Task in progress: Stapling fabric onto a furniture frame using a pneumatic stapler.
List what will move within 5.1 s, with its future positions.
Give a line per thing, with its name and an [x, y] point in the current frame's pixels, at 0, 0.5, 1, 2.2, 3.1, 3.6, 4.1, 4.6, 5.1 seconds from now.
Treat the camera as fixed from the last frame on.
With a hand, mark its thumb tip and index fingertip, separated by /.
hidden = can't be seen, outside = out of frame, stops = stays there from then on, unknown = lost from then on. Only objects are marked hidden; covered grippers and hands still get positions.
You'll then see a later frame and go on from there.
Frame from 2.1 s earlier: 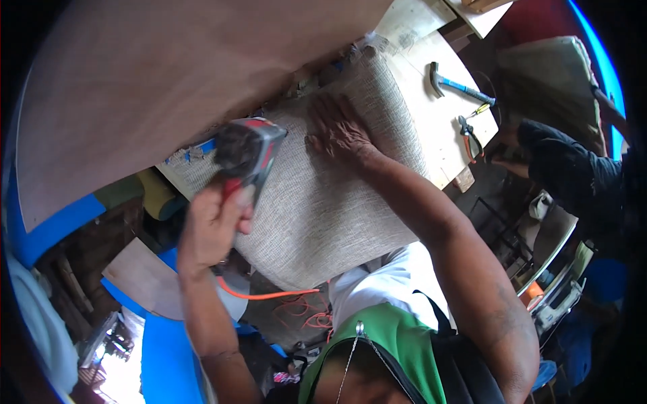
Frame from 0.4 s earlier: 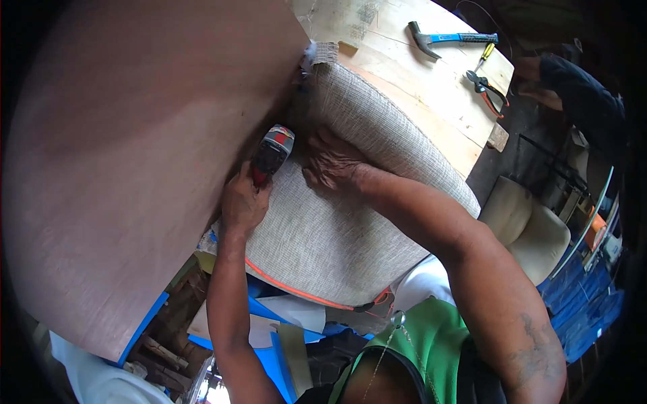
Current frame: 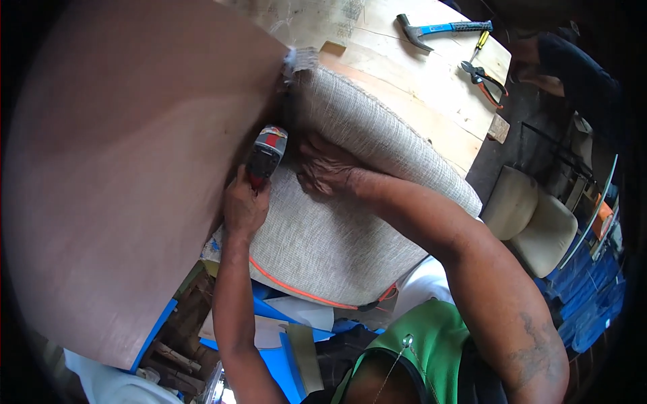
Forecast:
red and grey pneumatic stapler: [265, 159] [264, 170] [266, 161] [278, 149] [253, 172] [249, 173] [245, 172] [247, 168] [261, 173]
left hand: [266, 180]/[255, 170] [264, 197]/[251, 184] [267, 185]/[254, 172] [273, 169]/[265, 151] [263, 190]/[251, 176] [267, 188]/[255, 182] [263, 189]/[253, 184] [265, 189]/[254, 181] [282, 195]/[270, 187]
right hand: [305, 180]/[310, 165] [294, 179]/[298, 170] [300, 183]/[300, 170] [307, 178]/[310, 168] [309, 178]/[305, 160] [310, 172]/[312, 159] [297, 156]/[298, 139] [304, 151]/[309, 138] [306, 202]/[302, 182]

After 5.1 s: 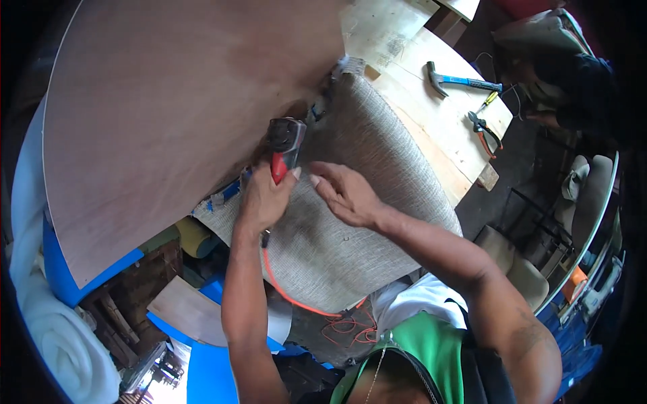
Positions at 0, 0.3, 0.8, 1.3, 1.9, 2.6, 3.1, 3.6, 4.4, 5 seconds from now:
red and grey pneumatic stapler: [284, 147] [320, 178] [405, 198] [406, 237] [466, 327] [464, 324] [447, 311] [358, 318] [505, 160] [304, 95]
left hand: [297, 172]/[286, 164] [337, 210]/[327, 189] [387, 241]/[360, 227] [390, 287]/[366, 294] [440, 392]/[430, 391] [441, 349]/[413, 340] [428, 329]/[411, 316] [354, 340]/[340, 328] [379, 167]/[343, 154] [358, 125]/[323, 120]
right hand: [319, 181]/[318, 167] [349, 215]/[346, 195] [427, 199]/[408, 199] [445, 249]/[414, 247] [487, 291]/[449, 310] [493, 332]/[465, 326] [450, 342]/[448, 324] [364, 345]/[366, 332] [528, 214]/[522, 188] [327, 112]/[319, 84]

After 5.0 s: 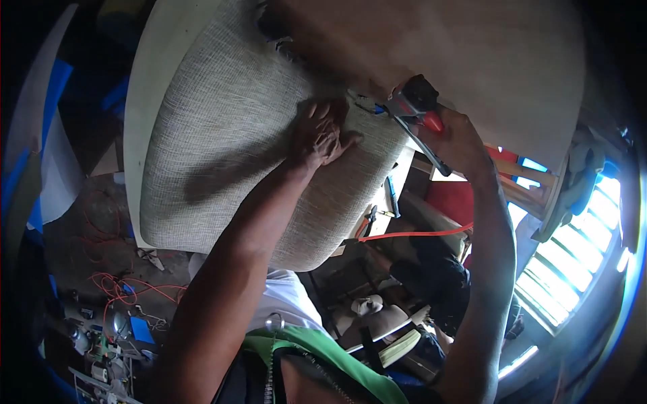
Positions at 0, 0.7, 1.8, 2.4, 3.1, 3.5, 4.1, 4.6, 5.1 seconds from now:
red and grey pneumatic stapler: [418, 109] [356, 85] [376, 201] stops
left hand: [357, 136]/[343, 103] [357, 130]/[338, 103] [345, 125]/[339, 99] [345, 130]/[338, 104] [336, 132]/[331, 114] [340, 134]/[338, 103] [334, 134]/[329, 103] [333, 133]/[327, 105] [335, 130]/[335, 101]
right hand: [414, 131]/[423, 118] [370, 109]/[371, 88] [382, 192]/[384, 185] [349, 99]/[356, 98] [340, 110]/[344, 108] [333, 110]/[339, 97] [326, 107]/[333, 98] [321, 104]/[329, 101] [349, 117]/[351, 110]

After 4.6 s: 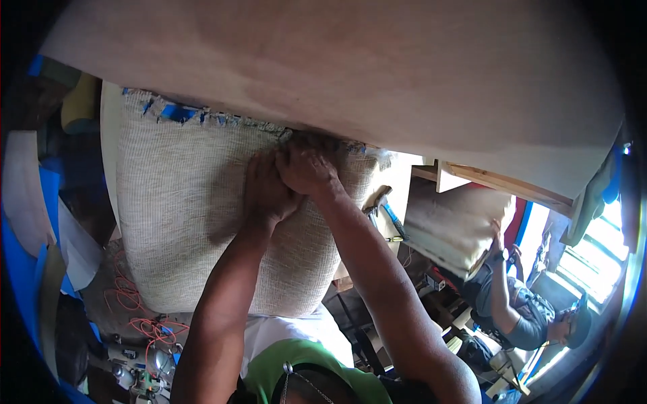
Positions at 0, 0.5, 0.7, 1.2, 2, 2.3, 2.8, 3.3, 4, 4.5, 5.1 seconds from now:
red and grey pneumatic stapler: [340, 262] [340, 262] [340, 262] [340, 262] [340, 262] [368, 235] [415, 299] [432, 386] [297, 185] [296, 125] [296, 125]
left hand: [301, 181]/[289, 151] [302, 178]/[294, 147] [308, 184]/[302, 147] [298, 184]/[292, 144] [304, 172]/[295, 143] [299, 173]/[291, 146] [305, 169]/[299, 141] [303, 164]/[295, 135] [302, 168]/[295, 144] [298, 169]/[292, 150] [302, 170]/[293, 149]
right hand: [281, 154]/[294, 144] [302, 168]/[303, 159] [283, 166]/[295, 141] [279, 151]/[292, 142] [371, 237]/[383, 228] [349, 242]/[362, 232] [386, 277]/[382, 279] [426, 353]/[418, 347] [294, 158]/[279, 156] [282, 113]/[289, 133] [285, 112]/[287, 130]

